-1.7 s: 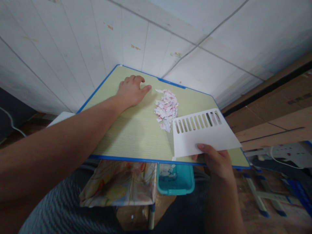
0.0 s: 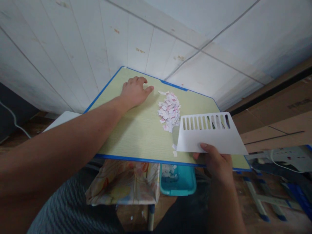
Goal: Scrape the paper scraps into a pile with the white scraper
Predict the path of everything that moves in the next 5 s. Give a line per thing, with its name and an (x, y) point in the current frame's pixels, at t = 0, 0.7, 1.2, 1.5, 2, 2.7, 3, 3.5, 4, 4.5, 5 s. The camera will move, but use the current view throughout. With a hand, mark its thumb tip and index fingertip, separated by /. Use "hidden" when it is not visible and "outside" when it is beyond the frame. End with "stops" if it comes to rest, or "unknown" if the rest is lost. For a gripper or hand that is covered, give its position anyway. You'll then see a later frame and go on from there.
white slotted plastic scraper: (210, 134) (207, 134) (205, 133) (206, 134) (203, 137) (202, 133) (200, 132) (203, 136) (203, 137) (204, 122) (205, 128)
left hand: (151, 88)/(147, 83) (151, 89)/(147, 85) (151, 90)/(147, 85) (151, 89)/(145, 85) (150, 86)/(143, 85) (143, 88)/(141, 83) stops
right hand: (198, 143)/(202, 150) (196, 142)/(198, 151) (195, 142)/(198, 151) (196, 143)/(197, 148) (195, 147)/(197, 153) (192, 142)/(192, 149) (190, 143)/(190, 152) (194, 147)/(198, 154) (195, 147)/(198, 156) (190, 129)/(190, 137) (193, 137)/(193, 148)

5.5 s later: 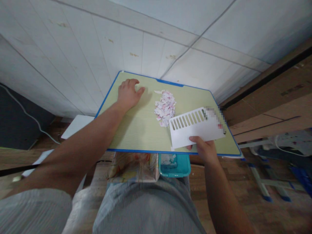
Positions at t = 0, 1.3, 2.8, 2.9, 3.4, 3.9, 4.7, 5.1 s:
white slotted plastic scraper: (196, 128) (196, 105) (194, 121) (200, 122) (196, 122) (179, 132) (195, 121) (192, 123)
left hand: (143, 89)/(140, 85) (133, 97)/(131, 92) (131, 94)/(129, 90) stops
right hand: (188, 137)/(192, 143) (188, 111)/(190, 112) (182, 127)/(184, 137) (186, 126)/(187, 136) (183, 127)/(184, 139) (168, 141)/(173, 156) (181, 125)/(182, 132) (179, 128)/(181, 137)

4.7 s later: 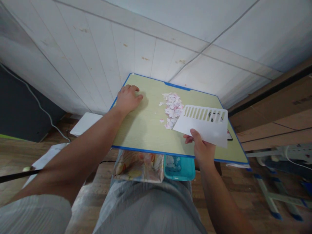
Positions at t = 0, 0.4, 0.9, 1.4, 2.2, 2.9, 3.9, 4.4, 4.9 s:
white slotted plastic scraper: (202, 124) (199, 126) (205, 126) (199, 127) (199, 124) (201, 122) (206, 130) (205, 130) (204, 135)
left hand: (140, 95)/(139, 91) (140, 96)/(139, 91) (140, 96)/(139, 92) (140, 95)/(139, 91) (139, 94)/(138, 90) (143, 93)/(142, 89) (154, 90)/(153, 85) (151, 89)/(148, 83) (154, 86)/(149, 81)
right hand: (188, 127)/(188, 135) (186, 131)/(187, 139) (190, 128)/(189, 138) (188, 133)/(188, 141) (189, 131)/(189, 136) (191, 128)/(190, 130) (198, 137)/(201, 141) (194, 138)/(197, 148) (196, 143)/(200, 146)

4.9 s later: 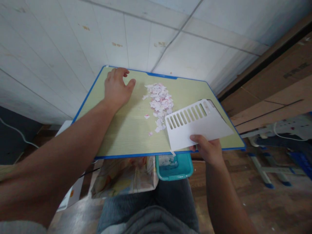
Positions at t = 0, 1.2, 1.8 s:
white slotted plastic scraper: (196, 125) (202, 121) (199, 123)
left hand: (133, 77)/(127, 73) (140, 92)/(136, 84) (142, 92)/(138, 87)
right hand: (189, 136)/(194, 139) (191, 130)/(195, 135) (189, 133)/(194, 135)

